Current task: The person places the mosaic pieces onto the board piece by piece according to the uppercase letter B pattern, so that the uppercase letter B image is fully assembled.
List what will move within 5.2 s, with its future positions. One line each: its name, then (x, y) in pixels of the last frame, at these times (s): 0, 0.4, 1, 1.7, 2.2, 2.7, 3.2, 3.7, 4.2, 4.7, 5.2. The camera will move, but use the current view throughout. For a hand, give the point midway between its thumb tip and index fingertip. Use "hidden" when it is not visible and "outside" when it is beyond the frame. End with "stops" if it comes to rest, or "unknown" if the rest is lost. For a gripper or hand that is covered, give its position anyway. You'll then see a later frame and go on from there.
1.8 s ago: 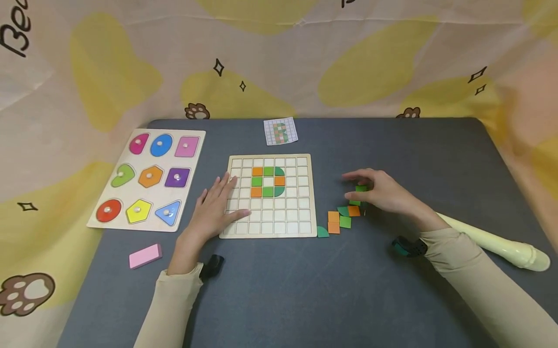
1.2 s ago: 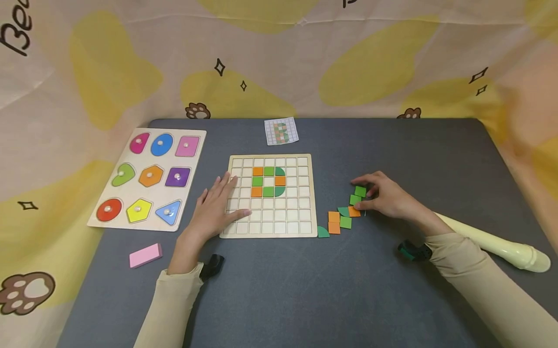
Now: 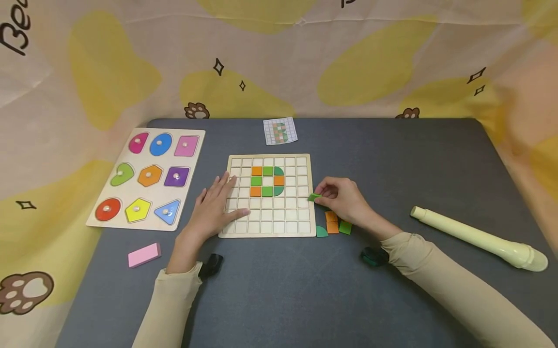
light green square tile: (314, 197) (286, 201) (264, 202) (254, 203) stops
orange square tile: (331, 217) (331, 217) (331, 217) (331, 217) (331, 217) (331, 217) (331, 217) (331, 217) (309, 201) (277, 201) (266, 203)
right hand: (313, 199) (285, 202) (261, 202) (251, 202) (252, 202) (270, 202) (312, 198) (328, 217) (305, 201) (274, 200) (264, 201)

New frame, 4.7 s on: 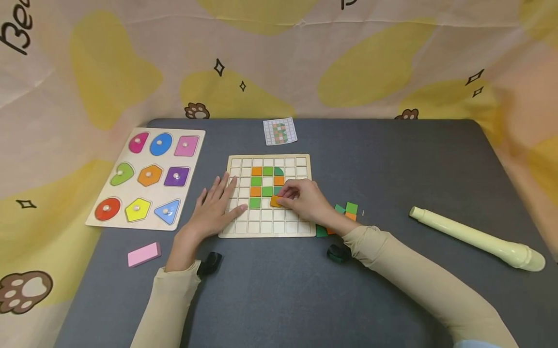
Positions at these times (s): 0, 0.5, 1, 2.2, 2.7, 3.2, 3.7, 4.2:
dark green quarter-circle tile: (339, 209) (339, 209) (339, 209) (337, 210) (308, 199) (281, 201) stops
right hand: (274, 200) (264, 201) (272, 204) (331, 211) (304, 201) (279, 201) (276, 205) (289, 206)

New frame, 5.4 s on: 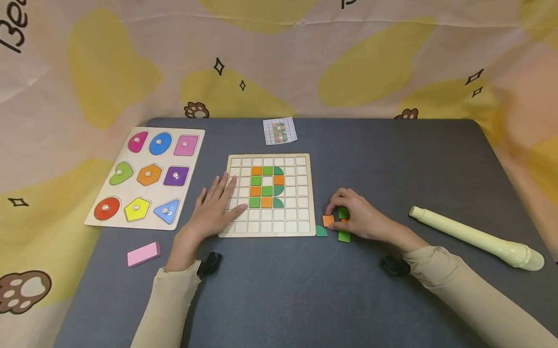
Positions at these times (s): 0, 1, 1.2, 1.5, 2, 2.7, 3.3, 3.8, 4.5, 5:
light green square tile: (344, 213) (343, 213) (343, 213) (343, 213) (343, 213) (343, 213) (343, 213) (341, 213) (298, 203) (278, 213)
orange square tile: (329, 220) (263, 218) (259, 216) (256, 216) stops
right hand: (324, 223) (260, 220) (255, 220) (252, 219) (252, 218) (276, 217) (336, 211) (339, 214) (293, 203) (275, 213)

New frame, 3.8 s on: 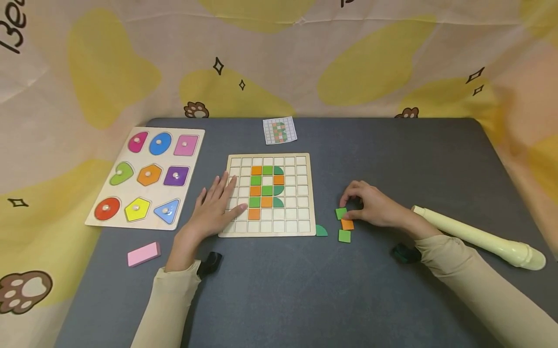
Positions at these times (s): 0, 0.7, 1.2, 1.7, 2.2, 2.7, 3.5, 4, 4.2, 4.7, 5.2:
light green square tile: (341, 213) (298, 202) (278, 213) stops
light green square tile: (344, 236) (344, 236) (344, 236) (344, 236) (344, 236) (344, 235) (329, 224) (320, 216) (310, 211) (272, 228) (254, 226)
orange square tile: (347, 224) (347, 224) (347, 224) (347, 224) (347, 224) (347, 224) (340, 215) stops
right hand: (339, 214) (293, 203) (275, 212) (281, 214) (314, 217) (335, 227) (328, 228) (318, 217) (307, 213) (270, 227) (253, 226)

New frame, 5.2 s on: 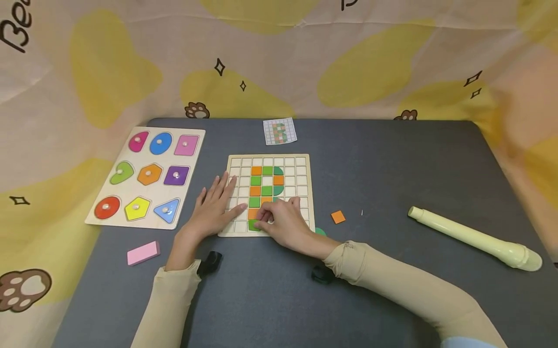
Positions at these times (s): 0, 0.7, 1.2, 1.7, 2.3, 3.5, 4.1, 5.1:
orange square tile: (338, 217) (338, 217) (338, 217) (337, 217) (314, 203) (265, 226) stops
right hand: (252, 225) (267, 228) (317, 218) (332, 219) (308, 206) (265, 224) (315, 225) (312, 227)

